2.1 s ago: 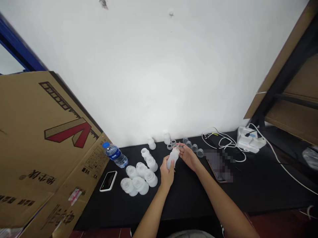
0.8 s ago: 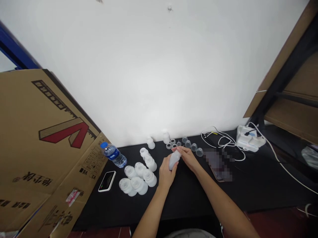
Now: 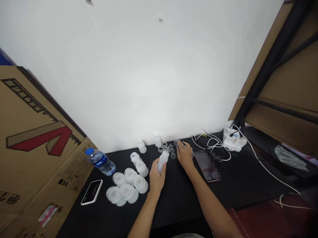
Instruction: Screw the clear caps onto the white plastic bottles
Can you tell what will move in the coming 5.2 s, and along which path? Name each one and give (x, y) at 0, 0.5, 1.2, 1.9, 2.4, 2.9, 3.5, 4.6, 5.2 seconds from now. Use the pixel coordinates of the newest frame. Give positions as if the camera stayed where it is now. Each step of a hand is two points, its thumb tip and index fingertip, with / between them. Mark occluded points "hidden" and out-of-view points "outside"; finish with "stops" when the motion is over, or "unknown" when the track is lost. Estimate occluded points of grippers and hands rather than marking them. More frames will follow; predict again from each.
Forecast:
white plastic bottle: (162, 162) (164, 162) (165, 162) (166, 164) (160, 162) (158, 165) (160, 165) (148, 173) (147, 174)
clear dome cap: (178, 147) (177, 147) (170, 152) (163, 156) (160, 155) (157, 163) (160, 162) hidden (145, 170)
clear screw ring: (166, 150) (166, 150) (166, 150) (166, 150) (166, 150) (166, 150) (166, 150) (166, 150) (162, 161)
left hand: (163, 163)/(160, 158) (165, 163)/(162, 158) (166, 164)/(164, 158) (168, 167)/(164, 159) (164, 165)/(153, 155) (162, 166)/(152, 156) (162, 167)/(155, 156) (147, 175)/(146, 165) (168, 176)/(169, 165)
right hand: (176, 147)/(174, 142) (178, 146)/(178, 143) (172, 149)/(171, 146) (166, 155)/(165, 153) (160, 166)/(159, 150) (161, 168)/(154, 158) (162, 169)/(156, 157) (161, 159)/(162, 160) (170, 153)/(169, 152)

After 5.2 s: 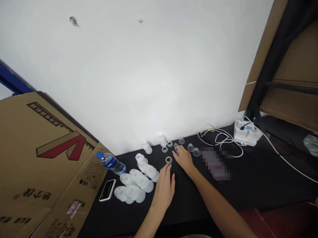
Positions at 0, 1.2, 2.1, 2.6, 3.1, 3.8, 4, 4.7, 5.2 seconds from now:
clear screw ring: (168, 160) (171, 153) (168, 155) (172, 154) (173, 155) (176, 154) (177, 155) (170, 155) (173, 156)
clear silicone nipple: hidden (172, 151) (165, 155) (170, 154) (170, 155) (174, 154) (175, 155) (169, 155) (171, 155)
left hand: (171, 175)/(173, 164) (164, 154)/(164, 154) (165, 154)/(165, 153) (169, 155)/(169, 152) (170, 156)/(168, 153) (173, 159)/(172, 153) (174, 160)/(174, 154) (167, 156)/(166, 155) (168, 157)/(168, 155)
right hand: (174, 152)/(174, 151) (172, 150)/(173, 148) (167, 157)/(169, 154) (169, 152)/(173, 152) (171, 156)/(169, 154) (175, 155)/(175, 155) (174, 154)/(175, 155) (169, 157)/(167, 154) (170, 153)/(170, 155)

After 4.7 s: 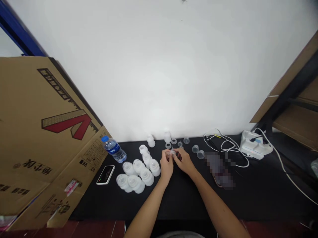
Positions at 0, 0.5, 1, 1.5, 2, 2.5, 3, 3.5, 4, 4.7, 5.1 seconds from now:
white plastic bottle: (167, 136) (167, 136) (167, 136) (168, 135) (167, 139) (179, 150) (177, 150) (176, 147) (172, 148) (167, 147) (166, 148)
clear screw ring: (172, 153) (174, 154) (175, 153) (182, 146) (183, 144) (185, 143) (184, 144) (183, 144) (182, 145) (179, 147) (174, 148)
clear silicone nipple: (174, 152) (176, 153) (177, 151) (185, 146) (186, 145) hidden hidden hidden (185, 145) (182, 147) (177, 148)
left hand: (172, 153)/(171, 152) (173, 154)/(173, 152) (173, 156)/(173, 149) (174, 144)/(174, 137) (174, 145)/(175, 141) (176, 156)/(174, 152) (182, 158)/(172, 144) (182, 157)/(172, 144) (174, 150)/(169, 147) (164, 147)/(165, 147) (164, 146)/(165, 146)
right hand: (174, 154)/(172, 151) (176, 150)/(174, 152) (178, 149)/(179, 151) (188, 143)/(188, 146) (189, 143)/(188, 146) (190, 143)/(189, 146) (182, 147)/(182, 148) (179, 148)/(181, 151) (187, 144)/(187, 146) (184, 143)/(185, 151) (179, 147)/(179, 148)

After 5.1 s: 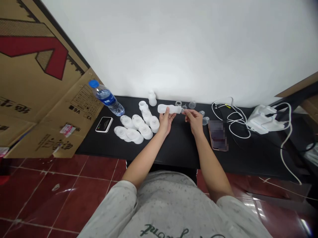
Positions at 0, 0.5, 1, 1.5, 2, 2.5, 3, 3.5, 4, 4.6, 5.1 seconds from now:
left hand: (168, 106)/(168, 106) (169, 107)/(169, 107) (168, 106)/(168, 107) (170, 107)/(169, 107) (170, 107)/(169, 107) (170, 107)/(169, 107) (170, 107)/(169, 108) (170, 107)/(169, 108) (170, 107)/(169, 108) (172, 108)/(171, 109) (174, 109)/(173, 109)
right hand: (186, 110)/(185, 111) (183, 111)/(183, 111) (181, 113)/(181, 112) (184, 110)/(183, 118) (183, 111)/(182, 119) (183, 111)/(182, 123) (182, 113)/(182, 118) (182, 112)/(182, 118) (182, 112)/(182, 117) (176, 118)/(180, 110) (179, 115)/(179, 112)

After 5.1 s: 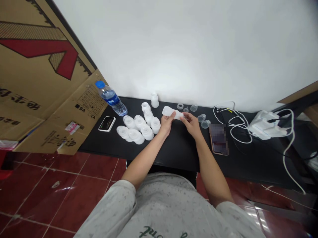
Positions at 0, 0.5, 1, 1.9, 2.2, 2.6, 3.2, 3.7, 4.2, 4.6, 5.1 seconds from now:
white plastic bottle: (171, 112) (180, 115) (184, 119) (178, 118) (181, 123) (183, 124) (181, 122) (178, 120) (178, 119) (178, 117) (181, 118)
clear screw ring: (181, 116) (190, 111) (192, 113) (181, 109) (187, 116) (189, 117) (186, 115) hidden hidden hidden hidden
clear silicone nipple: (184, 117) (194, 109) (189, 108) (182, 106) (189, 112) (192, 113) hidden hidden hidden hidden hidden
clear dome cap: (202, 118) hidden hidden (194, 115) (195, 112) (198, 111) (189, 111) (183, 111) (182, 112) (182, 111) (185, 113)
left hand: (176, 111)/(174, 111) (184, 117)/(180, 115) (190, 125)/(187, 116) (183, 117)/(178, 113) (187, 120)/(183, 117) (188, 122)/(185, 119) (186, 120)/(182, 113) (184, 119)/(180, 109) (184, 119)/(180, 110) (184, 118)/(180, 109) (184, 123)/(182, 111)
right hand: (180, 117)/(181, 114) (191, 112)/(194, 105) (191, 112)/(195, 110) (193, 114)/(195, 111) (200, 109)/(200, 109) (205, 109)/(204, 109) (191, 113)/(191, 106) (177, 129)/(186, 104) (176, 126)/(185, 106) (175, 124)/(185, 105) (179, 119)/(188, 107)

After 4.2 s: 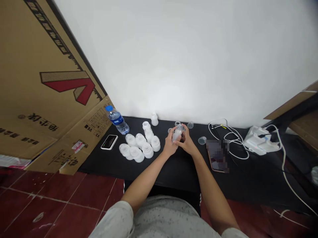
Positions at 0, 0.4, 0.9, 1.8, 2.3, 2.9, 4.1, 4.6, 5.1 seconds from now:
white plastic bottle: (176, 136) (176, 134) (179, 135) (160, 134) (159, 137) hidden (159, 135) stops
clear dome cap: (179, 130) (178, 128) (182, 130) hidden hidden hidden (158, 130) stops
clear screw ring: (171, 131) (171, 131) (171, 131) (171, 131) (171, 131) (171, 131) (174, 135) (177, 138) (178, 137)
clear silicone nipple: hidden hidden hidden (185, 132) (185, 132) (185, 132) (177, 136) stops
left hand: (181, 136)/(177, 128) (181, 135)/(177, 127) (181, 140)/(179, 128) (165, 133)/(164, 125) (161, 136)/(160, 129) (175, 134)/(176, 127) (174, 134)/(173, 133) (176, 137)/(178, 136) (177, 138)/(179, 136)
right hand: (174, 143)/(181, 124) (173, 140)/(181, 123) (176, 136)/(184, 125) (187, 128)/(181, 132) (178, 135)/(176, 137) (185, 134)/(185, 133) (178, 135)/(177, 136) stops

